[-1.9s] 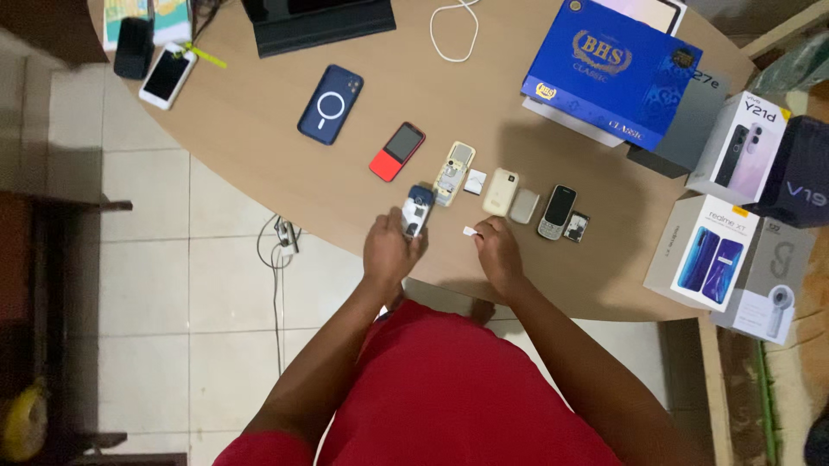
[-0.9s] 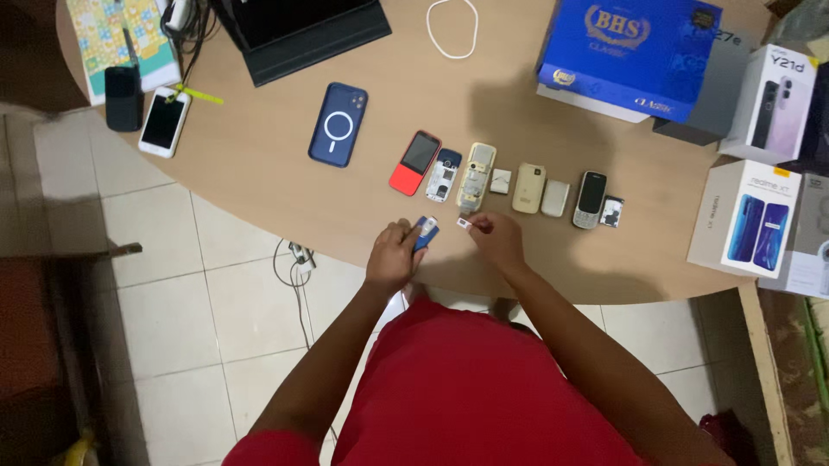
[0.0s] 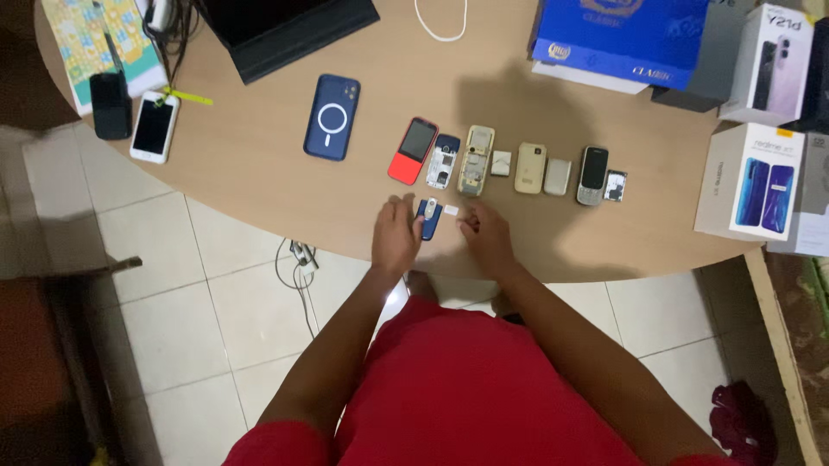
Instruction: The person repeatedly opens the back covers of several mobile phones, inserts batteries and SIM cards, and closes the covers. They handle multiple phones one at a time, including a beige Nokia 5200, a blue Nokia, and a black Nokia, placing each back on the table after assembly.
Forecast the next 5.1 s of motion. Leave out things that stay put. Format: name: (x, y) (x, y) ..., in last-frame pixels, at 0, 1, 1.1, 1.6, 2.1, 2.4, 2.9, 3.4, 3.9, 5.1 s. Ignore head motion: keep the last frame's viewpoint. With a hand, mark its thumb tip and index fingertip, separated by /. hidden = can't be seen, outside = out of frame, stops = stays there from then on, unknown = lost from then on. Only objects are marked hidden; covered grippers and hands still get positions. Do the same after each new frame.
red phone with blue back: (412, 150) (494, 149) (520, 155) (523, 134) (448, 168) (399, 153) (399, 143) (433, 148) stops
black and silver Nokia phone: (592, 175) (592, 175) (592, 175) (592, 175) (592, 175) (592, 175) (592, 175) (592, 175) (600, 165) (782, 110)
black and white phone battery: (615, 186) (615, 186) (615, 186) (615, 186) (615, 186) (615, 186) (615, 186) (615, 186) (630, 176) outside
left hand: (422, 220)/(410, 193) (433, 194)/(521, 147) (450, 218)/(552, 138) (565, 203)/(499, 120) (471, 205)/(441, 152) (409, 173)/(392, 144) (412, 159)/(395, 132) (553, 213)/(560, 207) (640, 196)/(626, 171) outside
right hand: (462, 223)/(466, 203) (523, 109)/(519, 19) (550, 97)/outside (554, 81)/(513, 40) (466, 178)/(464, 141) (478, 219)/(472, 201) (549, 253)/(549, 244) (619, 252)/(628, 237) (645, 192)/(661, 162) outside

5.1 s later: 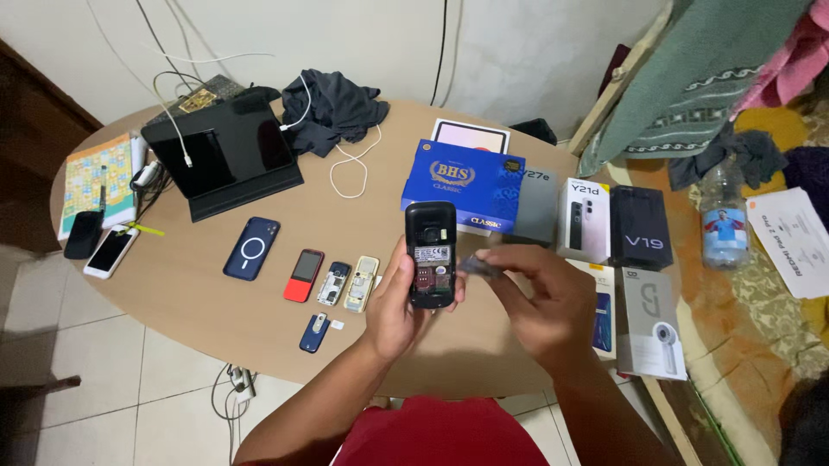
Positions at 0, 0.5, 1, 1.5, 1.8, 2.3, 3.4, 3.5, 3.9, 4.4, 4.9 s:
black and silver Nokia phone: (431, 255) (424, 244) (418, 249) (411, 257) (414, 256) (415, 254) (413, 259) (416, 260) (433, 263) (415, 289) (428, 303)
black and white phone battery: (478, 264) (436, 269) (466, 255) (428, 292) (461, 309) (387, 337) (316, 335) (313, 331) (290, 336) (447, 321) (394, 325)
left hand: (400, 252)/(441, 236) (385, 244)/(415, 215) (375, 250)/(414, 234) (362, 268)/(404, 247) (367, 272)/(405, 244) (382, 290)/(397, 239) (365, 276)/(399, 242) (368, 273)/(403, 242) (393, 280)/(414, 247) (383, 292)/(405, 277) (401, 302)/(412, 283)
right hand: (488, 277)/(494, 254) (448, 288)/(445, 270) (481, 270)/(487, 243) (474, 288)/(469, 277) (463, 306)/(474, 290) (404, 310)/(406, 296) (413, 296)/(417, 289) (420, 295)/(422, 288) (410, 309)/(416, 295) (459, 319)/(470, 312) (438, 300)/(417, 299)

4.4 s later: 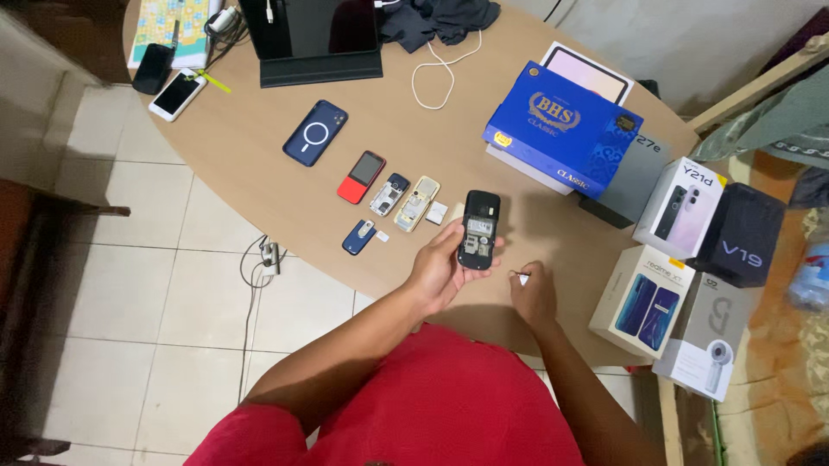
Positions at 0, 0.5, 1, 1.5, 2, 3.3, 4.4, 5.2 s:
black and silver Nokia phone: (478, 229) (484, 246) (517, 249) (512, 244) (526, 200) (470, 136) (436, 138) (415, 130)
left hand: (456, 226)/(483, 217) (472, 241)/(487, 224) (386, 254)/(383, 230) (391, 254)/(389, 232) (444, 229)/(442, 218) (408, 209)/(430, 161) (391, 184)/(431, 135) (369, 186)/(405, 134)
right hand: (509, 272)/(523, 268) (506, 250)/(482, 241) (524, 245)/(507, 233) (524, 241)/(501, 229) (533, 221)/(521, 173) (484, 168)/(457, 130) (426, 177)/(411, 166) (449, 179)/(439, 162)

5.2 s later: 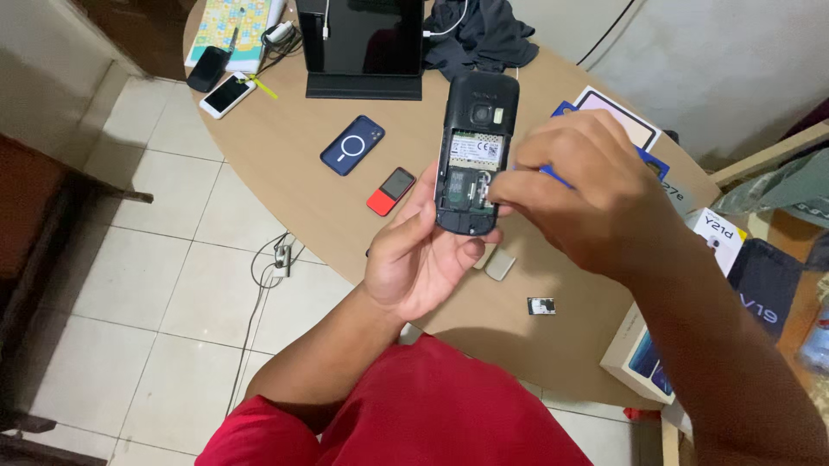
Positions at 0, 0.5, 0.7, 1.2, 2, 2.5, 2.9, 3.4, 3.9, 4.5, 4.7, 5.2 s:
white SIM card: hidden hidden hidden hidden (411, 259) (432, 192) (481, 156) (493, 134) (495, 157) (492, 180) (501, 191) (492, 196)
black and silver Nokia phone: (475, 154) (479, 152) (478, 152) (477, 162) (513, 174) (516, 177) (578, 157) (556, 141) (545, 151) (528, 165) stops
left hand: (427, 201)/(462, 157) (434, 211)/(459, 151) (435, 206)/(460, 152) (436, 204)/(463, 168) (408, 257)/(409, 254) (423, 198)/(426, 184) (477, 180)/(475, 117) (469, 151)/(467, 121) (470, 162)/(469, 155) (473, 182)/(471, 170) (469, 227)/(489, 195) (467, 230)/(490, 205)
right hand: (506, 203)/(503, 185) (512, 193)/(522, 198) (508, 197)/(516, 192) (514, 152)/(506, 90) (545, 174)/(545, 108) (559, 167)/(544, 123) (627, 164)/(625, 70) (600, 136)/(604, 49) (587, 144)/(589, 66) (570, 163)/(564, 75) (570, 164)/(565, 82) (567, 165)/(558, 84)

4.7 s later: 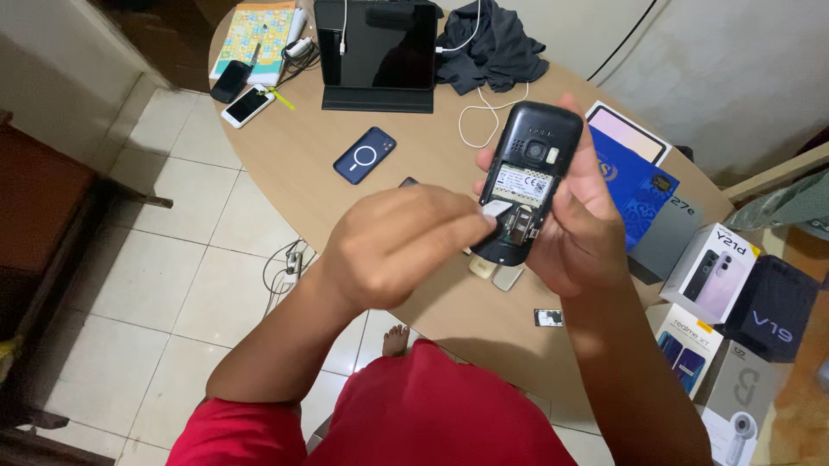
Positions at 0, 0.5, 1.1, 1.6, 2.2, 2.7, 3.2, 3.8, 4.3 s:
white SIM card: (495, 208) (486, 213) (479, 189) (482, 201) (492, 195) (491, 204) (495, 208) (492, 225) (498, 221)
left hand: (464, 242)/(482, 211) (462, 245)/(485, 221) (466, 196)/(460, 173) (471, 209)/(468, 195) (488, 183)/(503, 167) (480, 213)/(498, 197) (494, 209)/(495, 189) (490, 226)/(492, 204) (499, 218)/(485, 159)
right hand: (565, 183)/(563, 103) (562, 184)/(556, 104) (550, 185)/(550, 110) (550, 181)/(550, 111) (551, 182)/(547, 109) (551, 184)/(549, 112) (554, 181)/(547, 111) (555, 181)/(550, 112) (560, 182)/(560, 113)

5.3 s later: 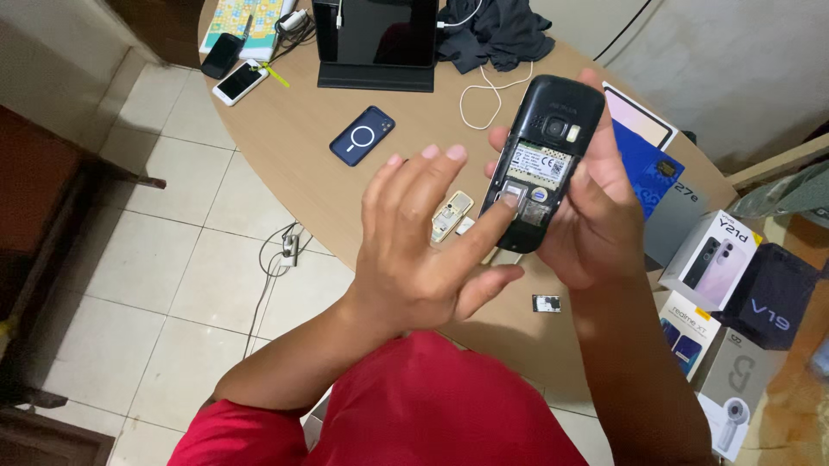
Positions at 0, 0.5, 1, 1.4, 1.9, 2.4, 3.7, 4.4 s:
white SIM card: (512, 198) (505, 203) (509, 209) (530, 215) (527, 198) hidden (697, 269) (707, 293)
black and silver Nokia phone: (541, 164) (540, 170) (544, 175) (559, 169) (563, 160) (553, 180) (751, 263) (755, 283)
black and white phone battery: (547, 303) (547, 303) (547, 303) (547, 303) (547, 303) (547, 303) (564, 300) (553, 284)
left hand: (524, 273)/(512, 201) (498, 246)/(498, 199) (504, 260)/(501, 205) (517, 273)/(502, 231) (524, 269)/(499, 207) (505, 216)/(551, 214) (563, 297)/(568, 284) (555, 283)/(557, 274)
right hand: (583, 164)/(583, 82) (574, 184)/(589, 95) (579, 187)/(596, 110) (604, 163)/(596, 77) (606, 171)/(612, 72) (567, 154)/(589, 98) (797, 288)/(812, 217) (823, 309)/(800, 216)

